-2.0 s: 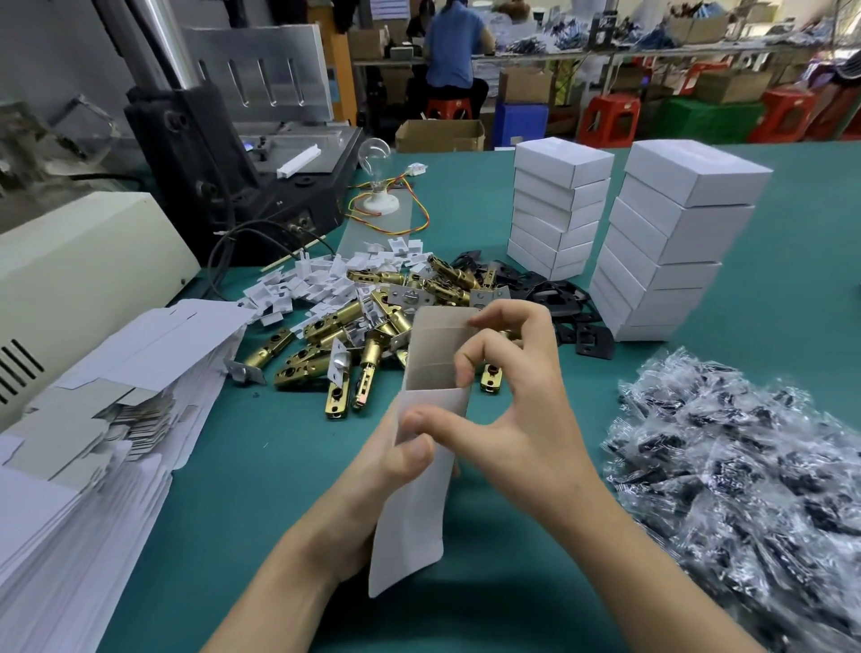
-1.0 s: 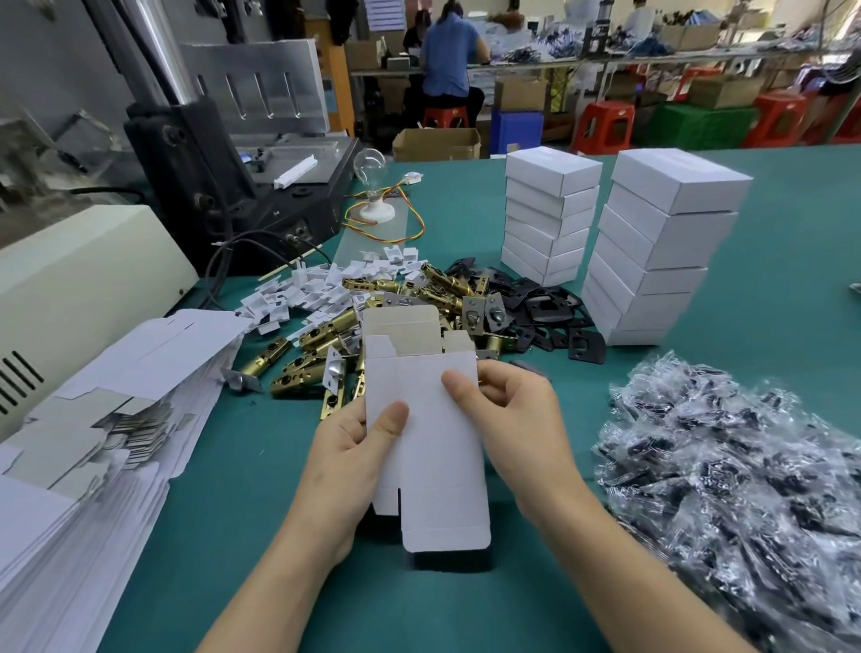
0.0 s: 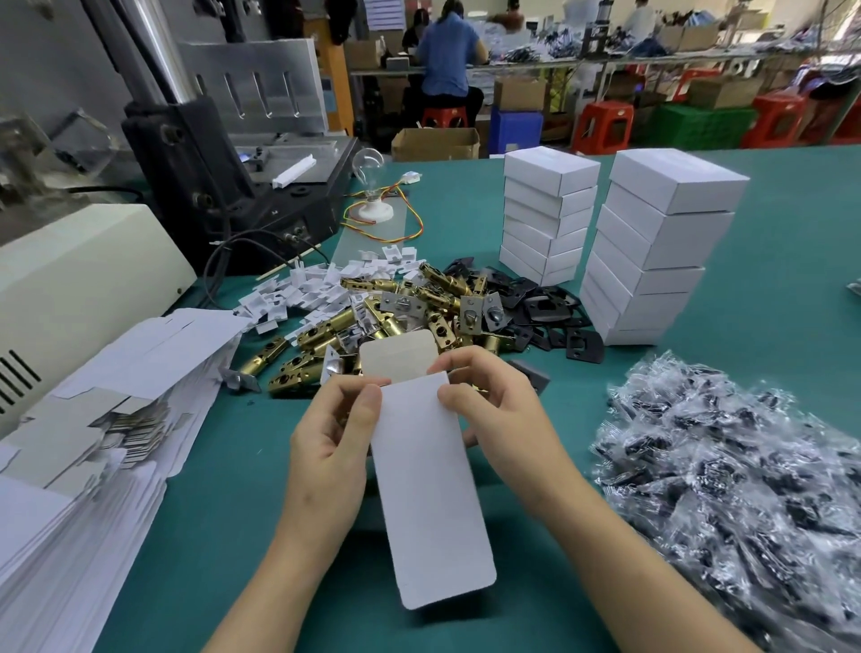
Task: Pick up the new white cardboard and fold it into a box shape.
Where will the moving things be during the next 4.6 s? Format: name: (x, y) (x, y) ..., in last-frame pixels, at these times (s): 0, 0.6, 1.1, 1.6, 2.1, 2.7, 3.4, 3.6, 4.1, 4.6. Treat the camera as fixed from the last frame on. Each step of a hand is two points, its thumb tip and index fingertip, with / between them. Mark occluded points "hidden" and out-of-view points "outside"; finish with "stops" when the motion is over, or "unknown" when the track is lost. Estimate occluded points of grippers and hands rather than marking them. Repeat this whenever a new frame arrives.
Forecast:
white cardboard box: (424, 464) (424, 476) (441, 489) (465, 506) (417, 431) (417, 429) (411, 437) (410, 439) (410, 437) (420, 433)
left hand: (370, 387)/(390, 389) (378, 395)/(398, 408) (385, 394)/(409, 388) (411, 426)/(424, 391) (382, 400)/(383, 363) (368, 393)/(388, 356) (368, 389)/(387, 367) (367, 389)/(385, 366) (367, 389)/(389, 359) (368, 409)/(393, 358)
right hand: (443, 393)/(430, 381) (433, 382)/(432, 395) (433, 385)/(429, 387) (420, 407)/(443, 390) (381, 501)/(410, 371) (407, 480)/(407, 370) (407, 483)/(401, 378) (404, 485)/(398, 381) (400, 485)/(401, 367) (417, 481)/(407, 365)

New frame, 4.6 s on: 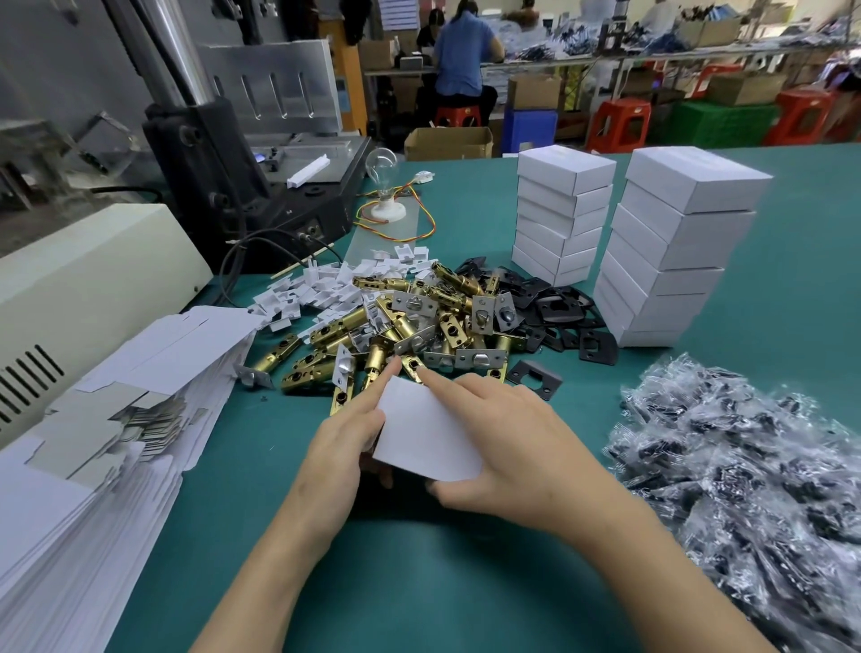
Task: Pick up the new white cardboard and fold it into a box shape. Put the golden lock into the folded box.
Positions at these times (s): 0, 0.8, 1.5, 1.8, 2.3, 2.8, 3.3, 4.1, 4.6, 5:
white cardboard box: (430, 432) (438, 436) (434, 435) (434, 440) (420, 415) (438, 458) (428, 471) (414, 433) (412, 437) (419, 438)
golden lock latch: (374, 362) (374, 362) (374, 362) (374, 362) (374, 362) (374, 362) (347, 384) (379, 242) (345, 397) (363, 423)
left hand: (379, 407)/(404, 357) (393, 403)/(406, 360) (386, 395)/(400, 351) (412, 402)/(419, 364) (382, 409)/(406, 425) (465, 484)/(457, 415) (462, 514)/(462, 439) (450, 471)/(441, 423) (448, 455)/(438, 405) (450, 461)/(445, 407)
right hand: (427, 480)/(418, 364) (435, 487)/(421, 378) (418, 487)/(410, 368) (412, 499)/(412, 369) (410, 453)/(425, 376) (488, 346)/(475, 377) (378, 385)/(356, 374) (437, 229)/(435, 215) (435, 355)/(432, 339) (448, 401)/(440, 390)

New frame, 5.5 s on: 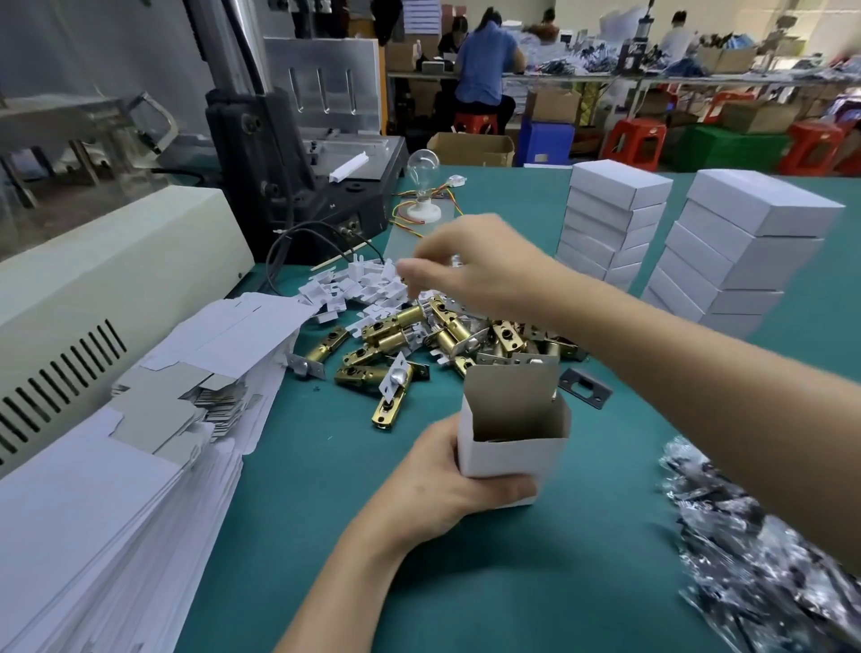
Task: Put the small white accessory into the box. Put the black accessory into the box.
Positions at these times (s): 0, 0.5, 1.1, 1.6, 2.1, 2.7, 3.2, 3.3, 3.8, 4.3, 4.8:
white cardboard box: (513, 442) (503, 423) (513, 432) (504, 425) (503, 433) (506, 434) (502, 431) (497, 424) (495, 422) (507, 432) (505, 428)
golden lock latch: (498, 413) (470, 419) (484, 428) (493, 426) (503, 423) (511, 430) (505, 425) (505, 424) (503, 417) (501, 409) hidden
black strike plate: (585, 388) (585, 388) (585, 388) (585, 388) (585, 388) (578, 389) (595, 332) (606, 317) (552, 351) (551, 340) (522, 388)
left hand: (533, 482)/(533, 438) (522, 473)/(519, 441) (529, 475)/(518, 451) (526, 458)/(516, 412) (532, 459)/(529, 421) (535, 466)/(529, 423) (526, 465)/(519, 420) (523, 455)/(507, 406) (521, 446)/(495, 389) (530, 464)/(508, 394) (534, 462)/(508, 393)
right hand: (397, 267)/(413, 295) (353, 319)/(360, 311) (338, 314)/(344, 307) (505, 299)/(505, 294) (539, 395)/(530, 396) (578, 381)/(593, 378) (599, 329)/(602, 330) (613, 311)/(601, 315) (573, 361)/(538, 335) (553, 340)/(568, 375) (526, 387)/(576, 404)

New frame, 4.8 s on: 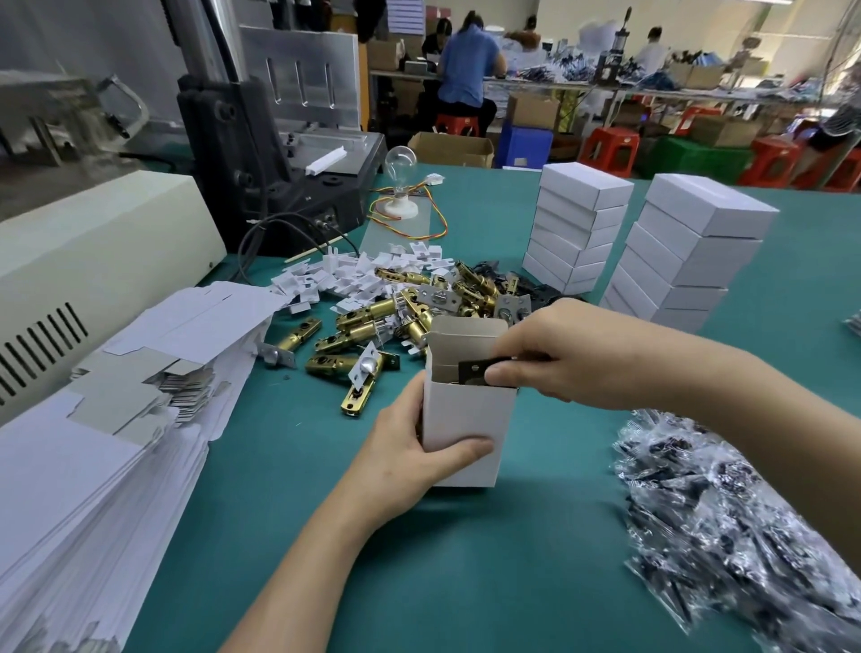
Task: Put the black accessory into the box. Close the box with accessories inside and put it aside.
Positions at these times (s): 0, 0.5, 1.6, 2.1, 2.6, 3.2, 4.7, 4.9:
white cardboard box: (467, 411) (465, 411) (465, 412) (463, 409) (461, 408) (458, 404) (474, 439) (471, 437)
small plastic bag of screws: hidden hidden (592, 385) (531, 314) (481, 354) hidden hidden hidden
left hand: (492, 443)/(471, 378) (487, 444)/(470, 378) (491, 446)/(467, 370) (486, 438)/(462, 370) (482, 430)/(452, 366) (461, 399)/(417, 329) (459, 386)/(464, 379) (445, 387)/(461, 376)
right hand: (486, 370)/(531, 386) (513, 339)/(504, 337) (584, 364)/(582, 344) (558, 288)/(562, 288) (497, 335)/(486, 332) (498, 356)/(495, 330) (490, 396)/(489, 389) (487, 395)/(480, 382)

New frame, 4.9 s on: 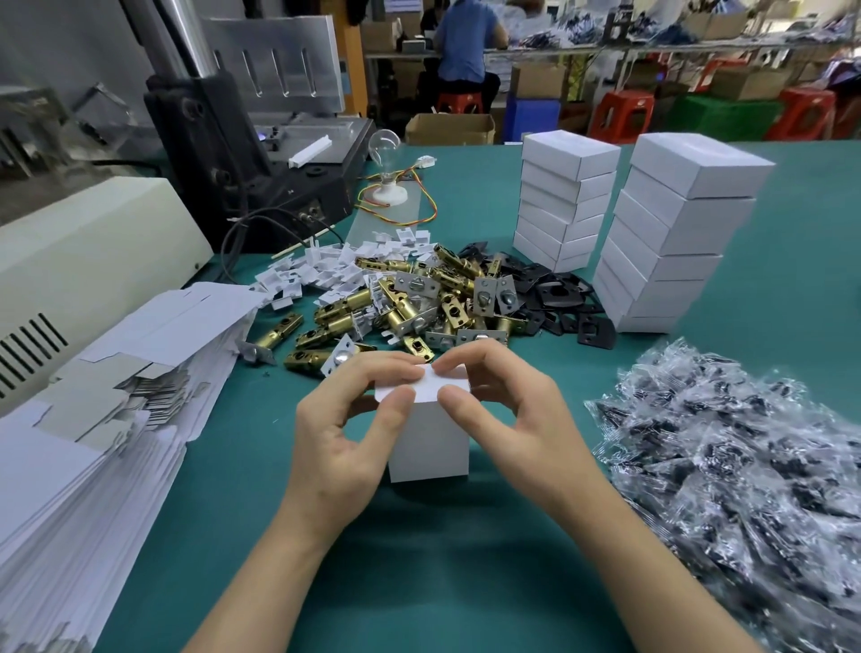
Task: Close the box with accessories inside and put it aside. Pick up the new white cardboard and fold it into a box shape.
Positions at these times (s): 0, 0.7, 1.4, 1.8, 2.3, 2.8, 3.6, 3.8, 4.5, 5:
white cardboard box: (428, 429) (429, 427) (428, 431) (427, 430) (417, 394) (481, 205) (555, 127) (558, 128) (574, 130) (574, 130)
white cardboard box: (174, 323) (174, 323) (174, 323) (174, 323) (174, 323) (174, 323) (174, 323) (174, 323) (174, 323) (194, 269)
left hand: (398, 380)/(417, 367) (396, 370)/(419, 360) (396, 382)/(422, 369) (404, 398)/(422, 378) (397, 374)/(388, 337) (359, 357)/(384, 326) (409, 375)/(434, 349) (408, 375)/(434, 349) (419, 375)/(435, 349) unknown
right hand: (443, 386)/(436, 372) (451, 374)/(432, 366) (453, 387)/(440, 377) (447, 397)/(442, 387) (395, 442)/(434, 349) (471, 243)/(485, 187) (554, 136)/(568, 124) (559, 137)/(571, 123) (381, 162)/(365, 109) unknown

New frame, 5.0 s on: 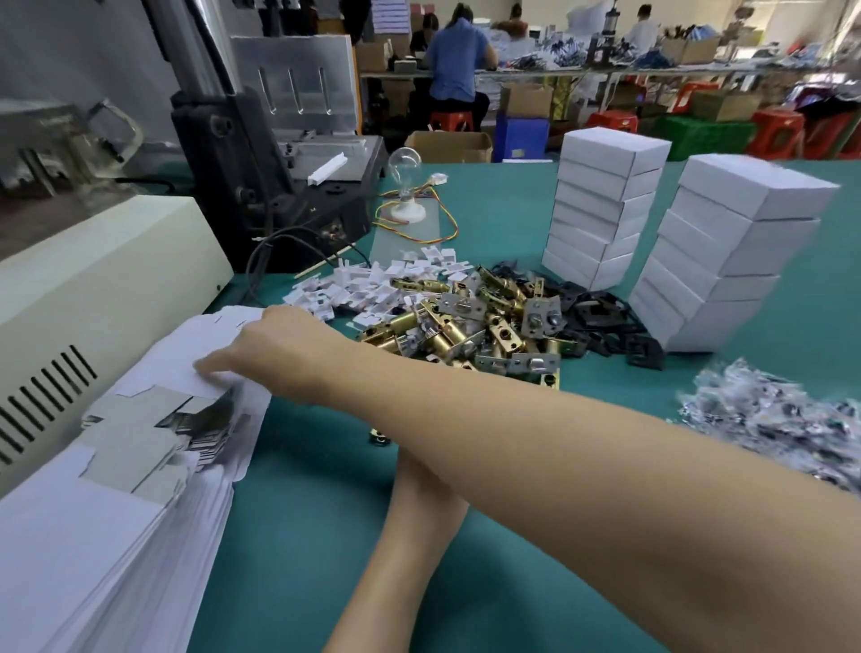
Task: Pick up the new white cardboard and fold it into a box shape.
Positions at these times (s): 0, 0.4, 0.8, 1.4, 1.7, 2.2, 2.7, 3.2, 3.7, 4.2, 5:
white cardboard box: (245, 294) (279, 234) (492, 385) (517, 458) (504, 445) (540, 461) (545, 461) (516, 444) (517, 439) (530, 441) (532, 497)

